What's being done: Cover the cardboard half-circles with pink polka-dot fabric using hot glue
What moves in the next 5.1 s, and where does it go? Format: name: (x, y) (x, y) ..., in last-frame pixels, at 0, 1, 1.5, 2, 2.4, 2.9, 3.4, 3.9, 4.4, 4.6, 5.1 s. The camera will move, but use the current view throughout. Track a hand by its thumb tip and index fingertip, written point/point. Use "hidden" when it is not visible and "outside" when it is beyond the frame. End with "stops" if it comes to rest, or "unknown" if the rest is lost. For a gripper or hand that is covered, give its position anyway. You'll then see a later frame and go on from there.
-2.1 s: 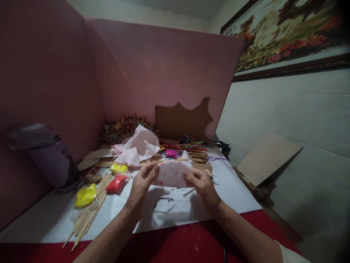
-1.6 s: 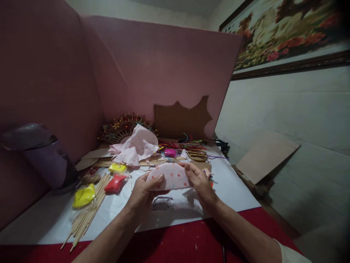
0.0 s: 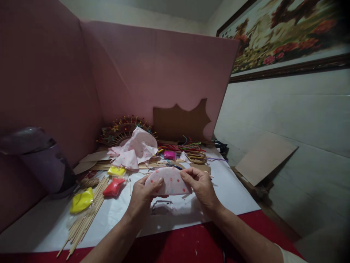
fabric-covered cardboard half-circle: (168, 182) (169, 174) (157, 176) stops
pink polka-dot fabric piece: (143, 144) (143, 144) (143, 144) (143, 144) (143, 144) (143, 144) (143, 144) (143, 144) (150, 146) (153, 146) (171, 187)
blue-handled snips: (174, 165) (174, 165) (174, 165) (174, 165) (173, 166) (191, 155) hidden hidden hidden hidden hidden
left hand: (164, 178)/(166, 175) (154, 170)/(153, 172) (141, 170)/(141, 171) (147, 175)/(145, 165) (158, 183)/(161, 176) (157, 185)/(163, 179) (164, 189)/(167, 195) (170, 199)/(172, 201) (167, 198)/(171, 201) (163, 185)/(165, 190) (148, 166)/(152, 160)
right hand: (180, 172)/(180, 176) (185, 166)/(185, 178) (200, 158)/(190, 163) unknown

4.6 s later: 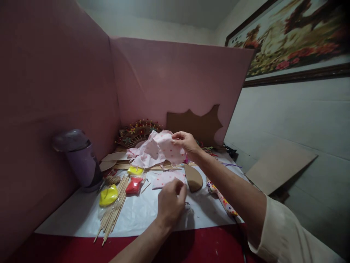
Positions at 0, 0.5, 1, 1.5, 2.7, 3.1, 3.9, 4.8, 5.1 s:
pink polka-dot fabric piece: (169, 148) (188, 188) (192, 168) (172, 182) (171, 184) (166, 185) (170, 192) (174, 187) (174, 190)
printed cardboard half-circle: (193, 178) (193, 178) (193, 178) (193, 178) (188, 175) (172, 176) (173, 180) (190, 163) (175, 170)
left hand: (183, 185)/(184, 190) (170, 166)/(172, 161) (164, 167)/(164, 167) (163, 162)/(170, 158) (165, 165)/(171, 161) (163, 167)/(170, 161) (162, 167)/(169, 163) (159, 165)/(175, 163) (154, 164)/(169, 159)
right hand: (170, 141)/(171, 138) (188, 174)/(186, 163) (188, 154)/(186, 146) (183, 149)/(178, 151) (188, 161)/(187, 161) (172, 173)/(172, 173) (175, 193)/(175, 170) (202, 162)/(205, 153) (188, 175)/(190, 174)

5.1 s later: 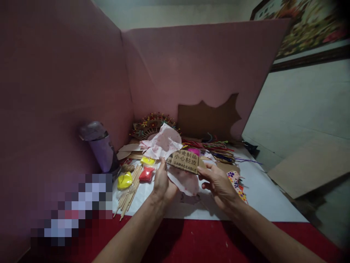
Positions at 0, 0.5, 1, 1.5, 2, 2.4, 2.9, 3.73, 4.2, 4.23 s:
pink polka-dot fabric piece: (184, 181) (174, 173) (173, 173) (179, 170) (188, 185) (193, 180) (180, 180) (183, 197) (187, 206) (187, 207)
printed cardboard half-circle: (184, 161) (186, 164) (181, 169) (194, 161) (194, 154) (203, 151) (204, 154) (193, 182) (189, 188) (189, 189)
left hand: (164, 155)/(178, 151) (164, 154)/(178, 149) (163, 154)/(179, 151) (165, 152)/(182, 148) (177, 154)/(190, 154) (195, 173)/(197, 166) (181, 166)/(181, 165) (188, 166)/(196, 170) (189, 169)/(195, 176) (189, 169)/(196, 177)
right hand: (198, 167)/(200, 166) (193, 174)/(191, 171) (188, 179)/(184, 179) (199, 167)/(195, 169) (202, 164)/(197, 161) (207, 161)/(204, 159) (217, 156)/(207, 156) (206, 173)/(206, 177) (202, 179)/(206, 184) (202, 179)/(207, 185)

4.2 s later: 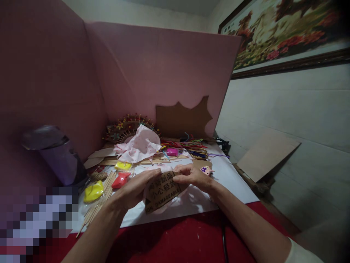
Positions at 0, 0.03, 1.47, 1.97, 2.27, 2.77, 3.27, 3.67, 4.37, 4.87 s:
pink polka-dot fabric piece: (160, 209) (160, 210) (173, 167) (168, 170) (169, 170) (168, 183) (162, 167) (163, 175) (167, 178) (172, 180)
left hand: (162, 170)/(169, 177) (162, 171)/(169, 178) (154, 173)/(167, 166) (165, 176)/(164, 170) (170, 181)/(169, 168) (160, 166)/(159, 165) (146, 160)/(147, 159) (150, 157)/(157, 159) (163, 169)/(162, 171) (167, 172)/(169, 163)
right hand: (174, 179)/(179, 183) (174, 180)/(180, 184) (178, 166)/(182, 169) (177, 166)/(174, 170) (176, 169)/(178, 171) (175, 173)/(169, 177) (174, 178)/(174, 177) (181, 169)/(184, 173) (171, 177)/(170, 176) (171, 177)/(172, 178)

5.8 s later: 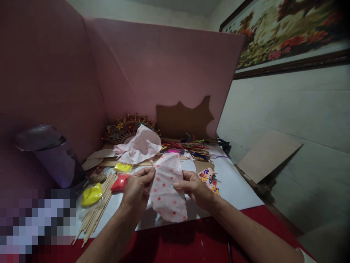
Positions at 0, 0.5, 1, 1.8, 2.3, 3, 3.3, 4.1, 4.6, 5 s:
pink polka-dot fabric piece: (168, 187) (175, 184) (178, 187) (151, 173) (160, 196) (159, 165) (159, 166) (158, 166) (164, 169) (164, 169)
printed cardboard half-circle: hidden hidden hidden (163, 179) (159, 177) (168, 187) (170, 189) (169, 194) (172, 197) (172, 197)
left hand: (161, 169)/(156, 175) (150, 185)/(168, 158) (167, 182)/(180, 170) (157, 166)/(161, 154) (152, 163)/(155, 152) (164, 176)/(169, 162) (167, 177)/(172, 162) (169, 175)/(172, 165) (173, 181)/(176, 173) (176, 179)/(178, 176)
right hand: (174, 186)/(169, 181) (179, 179)/(175, 177) (188, 162)/(184, 173) (172, 181)/(177, 185) (178, 172)/(175, 179) (180, 173)/(178, 179) (175, 179)/(177, 184) (178, 182)/(173, 177) (177, 176)/(176, 183) (179, 179)/(176, 183)

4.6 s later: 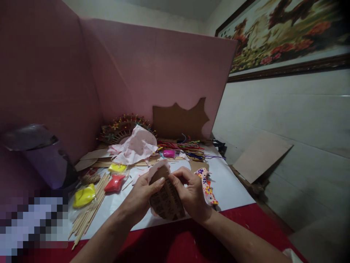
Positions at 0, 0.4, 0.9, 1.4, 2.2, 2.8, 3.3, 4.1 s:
pink polka-dot fabric piece: (157, 169) (158, 169) (155, 170) (154, 171) (154, 168) (146, 164) (156, 198) (151, 173)
printed cardboard half-circle: (165, 196) (166, 196) (163, 195) (157, 195) (160, 193) (160, 185) (154, 176) (171, 163)
left hand: (167, 180)/(170, 172) (169, 178)/(172, 176) (168, 178)/(167, 174) (159, 170)/(155, 168) (157, 168)/(156, 165) (159, 168)/(161, 165) (148, 164)/(156, 162) (143, 160)/(151, 156)
right hand: (171, 176)/(170, 182) (173, 178)/(170, 182) (168, 185)/(165, 178) (167, 186)/(162, 181) (166, 177)/(172, 193) (169, 175)/(171, 177) (155, 198)/(157, 179) (182, 171)/(178, 166)

